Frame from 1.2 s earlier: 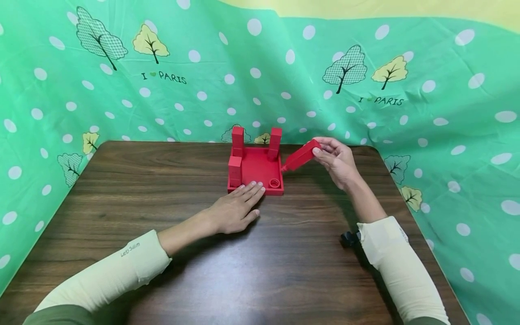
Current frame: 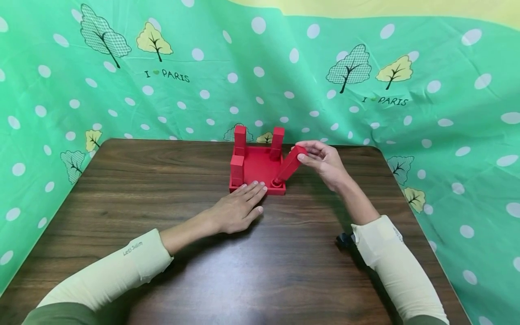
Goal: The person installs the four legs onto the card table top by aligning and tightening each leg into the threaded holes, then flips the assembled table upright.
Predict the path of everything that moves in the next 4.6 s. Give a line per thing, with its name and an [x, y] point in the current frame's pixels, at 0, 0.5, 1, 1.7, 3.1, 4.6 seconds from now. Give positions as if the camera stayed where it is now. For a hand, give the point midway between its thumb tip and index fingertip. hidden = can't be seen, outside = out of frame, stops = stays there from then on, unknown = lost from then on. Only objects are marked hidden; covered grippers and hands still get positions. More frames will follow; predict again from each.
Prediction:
red table leg: [290, 164] [286, 167] [282, 169] [279, 171] stops
right hand: [305, 151] [298, 154] [291, 156] [290, 159] [288, 162] [288, 163]

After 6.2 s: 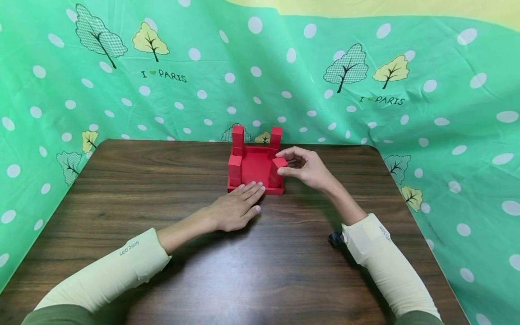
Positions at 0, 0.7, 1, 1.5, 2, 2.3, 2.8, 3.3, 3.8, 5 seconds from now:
right hand: [286, 164] [282, 164] [282, 166] [284, 165] [298, 154] [305, 156] [304, 166] [299, 169] stops

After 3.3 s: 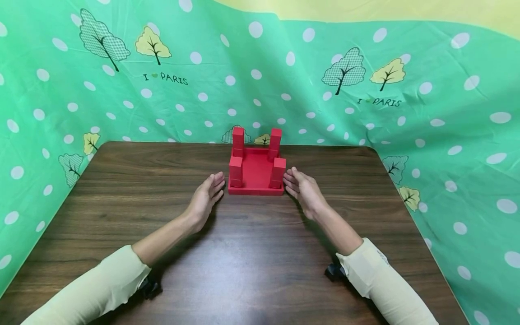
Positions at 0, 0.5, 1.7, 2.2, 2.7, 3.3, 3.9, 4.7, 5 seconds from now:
red table leg: [277, 173] [277, 173] [278, 168] [279, 162] [279, 155] [280, 147] [280, 139] stops
left hand: [225, 175] [228, 178] [228, 179] [228, 178] [227, 174] [227, 171] [227, 161] [227, 156] [227, 153]
right hand: [299, 170] [296, 172] [297, 172] [300, 171] [302, 170] [303, 166] [303, 161] stops

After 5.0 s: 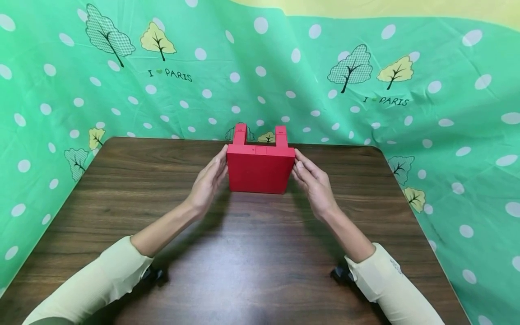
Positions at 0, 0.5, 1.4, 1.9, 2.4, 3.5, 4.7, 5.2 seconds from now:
red square table top with attached legs: [260, 171] [260, 171] [260, 172] [260, 172] [260, 170] [262, 163] stops
left hand: [231, 151] [229, 156] [240, 175] [245, 174] [245, 173] [248, 162] [247, 151] [249, 151]
right hand: [305, 157] [304, 165] [295, 175] [289, 176] [289, 174] [294, 162] [293, 149] [291, 151]

